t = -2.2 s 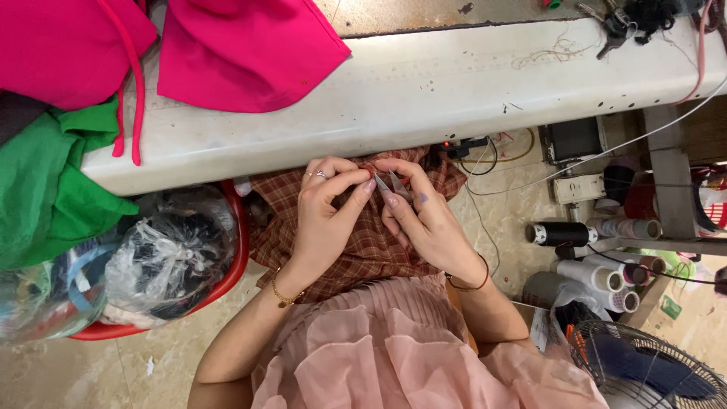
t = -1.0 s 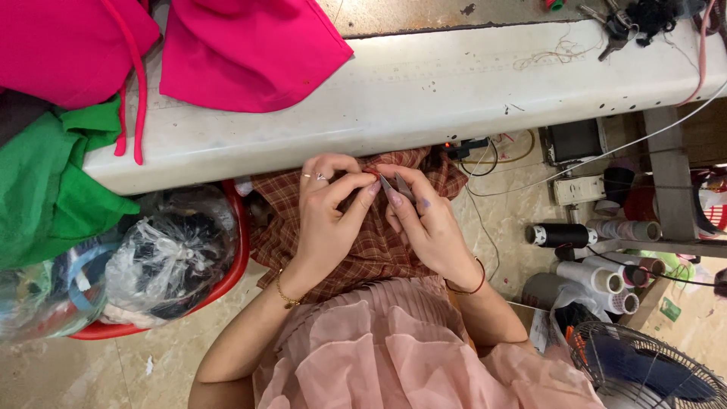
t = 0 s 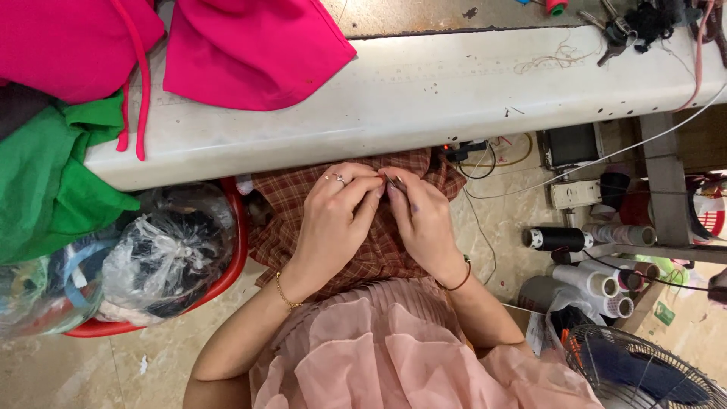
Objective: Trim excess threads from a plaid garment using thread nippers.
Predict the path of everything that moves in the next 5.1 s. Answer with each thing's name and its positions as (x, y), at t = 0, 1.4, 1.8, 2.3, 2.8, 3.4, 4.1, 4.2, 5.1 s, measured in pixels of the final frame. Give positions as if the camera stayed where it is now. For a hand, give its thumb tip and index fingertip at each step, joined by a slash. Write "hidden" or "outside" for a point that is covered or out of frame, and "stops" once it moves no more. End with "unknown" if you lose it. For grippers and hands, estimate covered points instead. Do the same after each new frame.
red-brown plaid garment: (377, 234) (374, 237) (370, 229) (370, 228) (367, 229) (370, 228) (366, 221) (366, 223) (361, 227)
metal thread nippers: (399, 187) (419, 186) (435, 181) (402, 183) (420, 197) (436, 186) (504, 179) (473, 174) (392, 186)
left hand: (379, 191)/(377, 184) (390, 194)/(394, 184) (379, 183)/(384, 175) (369, 177)/(377, 166) (366, 178)/(374, 167) (375, 179)/(371, 180) (295, 149)/(307, 156) (320, 155)/(329, 160) (340, 162)/(353, 168)
right hand: (391, 188)/(388, 170) (412, 172)/(404, 177) (441, 181)/(422, 176) (403, 189)/(409, 179) (384, 200)/(409, 167) (409, 179)/(410, 174) (472, 171)/(471, 169) (449, 168)/(458, 146) (384, 191)/(376, 154)

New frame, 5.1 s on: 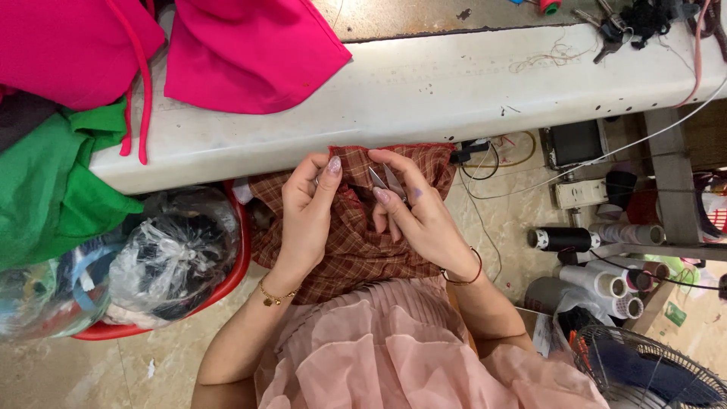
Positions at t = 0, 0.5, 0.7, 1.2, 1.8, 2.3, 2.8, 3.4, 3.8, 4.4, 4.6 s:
red-brown plaid garment: (358, 227) (358, 227) (359, 227) (360, 228) (360, 227) (361, 227) (362, 228) (364, 229) (361, 228) (366, 230) (375, 243)
metal thread nippers: (389, 186) (397, 184) (398, 182) (405, 175) (418, 177) (395, 188) (397, 188) (404, 191) (423, 193) (440, 179) (433, 197)
left hand: (336, 163)/(349, 170) (345, 168)/(360, 172) (348, 168)/(360, 174) (353, 170)/(361, 181) (348, 167)/(351, 171) (355, 170)/(351, 153) (352, 172)/(352, 153) (358, 173)/(357, 152) (356, 172)/(355, 150) (354, 177)/(352, 160) (382, 213)/(383, 202)
right hand: (380, 192)/(373, 155) (387, 185)/(381, 163) (392, 182)/(387, 172) (395, 176)/(395, 181) (413, 177)/(427, 156) (384, 194)/(382, 158) (387, 192)/(387, 163) (399, 190)/(387, 167) (422, 177)/(402, 162) (407, 178)/(415, 168) (406, 174)/(414, 171)

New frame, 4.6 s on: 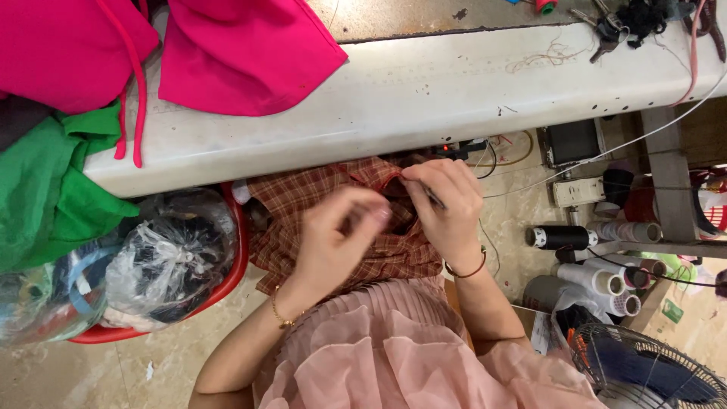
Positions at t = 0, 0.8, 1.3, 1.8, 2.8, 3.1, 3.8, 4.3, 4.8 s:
red-brown plaid garment: (375, 244) (367, 228) (370, 230) (370, 228) (369, 228) (369, 228) (365, 228) (375, 230) (377, 232)
metal thread nippers: (433, 198) (462, 166) (402, 193) (456, 183) (433, 183) (416, 188) (447, 187) (430, 214) (414, 197)
left hand: (383, 214)/(383, 203) (362, 175)/(379, 179) (369, 186)/(386, 184) (371, 189)/(389, 178) (362, 179)/(384, 183) (366, 181)/(387, 181) (332, 178)/(355, 176) (378, 186)/(392, 179) (383, 191)/(393, 188)
right hand: (407, 175)/(414, 172) (446, 177)/(459, 150) (402, 196)/(398, 201) (435, 176)/(429, 163) (431, 183)/(429, 164) (404, 195)/(418, 177) (425, 182)/(428, 168) (410, 198)/(410, 184) (412, 206)/(405, 167)

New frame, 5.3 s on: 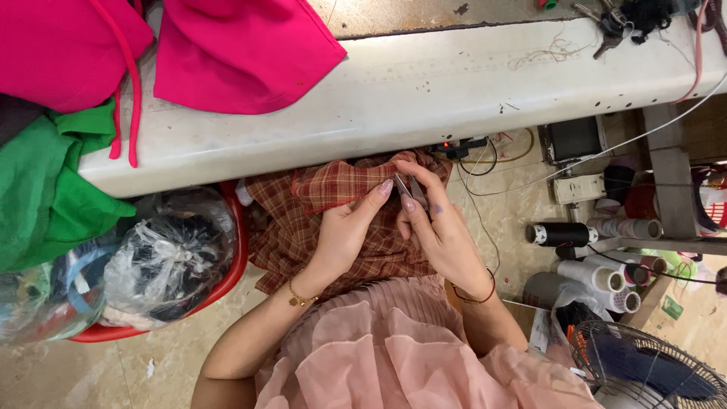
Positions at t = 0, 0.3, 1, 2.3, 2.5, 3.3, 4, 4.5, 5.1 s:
metal thread nippers: (411, 193) (413, 192) (425, 183) (405, 194) (405, 194) (410, 190) (404, 200) (405, 199) (423, 196)
left hand: (380, 192)/(391, 188) (381, 195)/(392, 190) (382, 195)/(390, 222) (376, 192)/(387, 208) (377, 192)/(384, 210) (386, 200)/(394, 210) (377, 192)/(383, 213) (380, 195)/(385, 215) (382, 201)/(381, 227)
right hand: (407, 203)/(401, 163) (408, 199)/(402, 167) (418, 185)/(416, 181) (402, 201)/(395, 168) (401, 201)/(394, 166) (406, 192)/(406, 181) (400, 204)/(394, 168) (400, 205)/(394, 171) (416, 195)/(395, 179)

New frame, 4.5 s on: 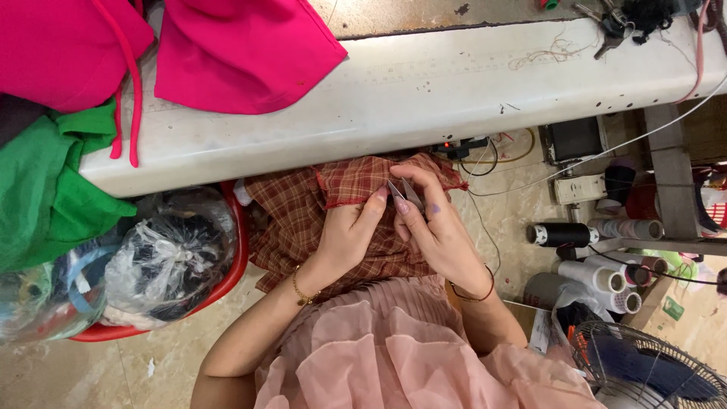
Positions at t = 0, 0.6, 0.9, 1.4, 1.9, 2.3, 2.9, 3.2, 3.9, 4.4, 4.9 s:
red-brown plaid garment: (379, 234) (385, 236) (384, 235) (383, 238) (384, 238) (384, 236) (392, 246) (389, 240) (362, 230) stops
metal thread nippers: (406, 198) (424, 195) (428, 194) (404, 204) (404, 202) (424, 198) (427, 196) (429, 197) (396, 193) (398, 192) (450, 179)
left hand: (380, 194)/(385, 214) (382, 200)/(382, 226) (382, 200)/(378, 234) (380, 200)/(377, 229) (380, 201)/(381, 224) (379, 204)/(379, 223) (402, 213)/(392, 198) (402, 206)/(402, 163) (362, 166)/(364, 182) (367, 172)/(366, 174) (367, 172)/(364, 177)
right hand: (401, 204)/(394, 170) (416, 194)/(395, 178) (429, 189)/(416, 163) (403, 206)/(390, 175) (403, 204)/(391, 178) (419, 195)/(396, 180) (410, 196)/(407, 177) (411, 195)/(410, 183) (397, 199)/(387, 164) (396, 197)/(386, 167) (439, 176)/(428, 158)

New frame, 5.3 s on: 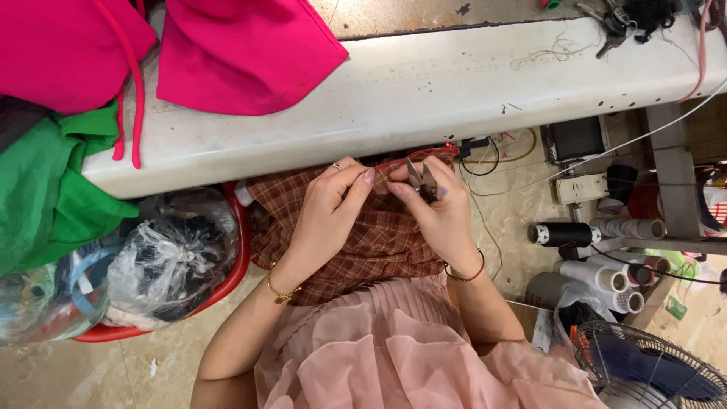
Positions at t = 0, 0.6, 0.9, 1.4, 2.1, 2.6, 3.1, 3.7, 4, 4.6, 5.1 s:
red-brown plaid garment: (368, 231) (371, 235) (369, 246) (346, 207) (341, 209) (331, 209) (374, 229) (380, 231) (380, 231) (366, 232) (364, 235)
metal thread nippers: (424, 183) (458, 185) (437, 184) (429, 232) (477, 211) (471, 197) (428, 201) (424, 195) (423, 193) (435, 203) (461, 193)
left hand: (369, 175)/(370, 179) (388, 194)/(389, 192) (406, 222)/(405, 214) (399, 278)/(406, 274) (418, 230)/(415, 207) (420, 223)/(421, 215) (391, 173)/(390, 166) (395, 180)/(395, 170) (392, 180)/(391, 170) (376, 174)/(378, 161) (370, 190)/(366, 179)
right hand: (393, 187)/(400, 171) (432, 179)/(432, 177) (433, 170)/(421, 175) (437, 225)/(426, 237) (455, 205)/(459, 198) (443, 187)/(446, 183) (414, 209)/(427, 185) (408, 198)/(426, 191) (410, 198)/(425, 188) (403, 216)/(417, 195) (444, 178)/(446, 171)

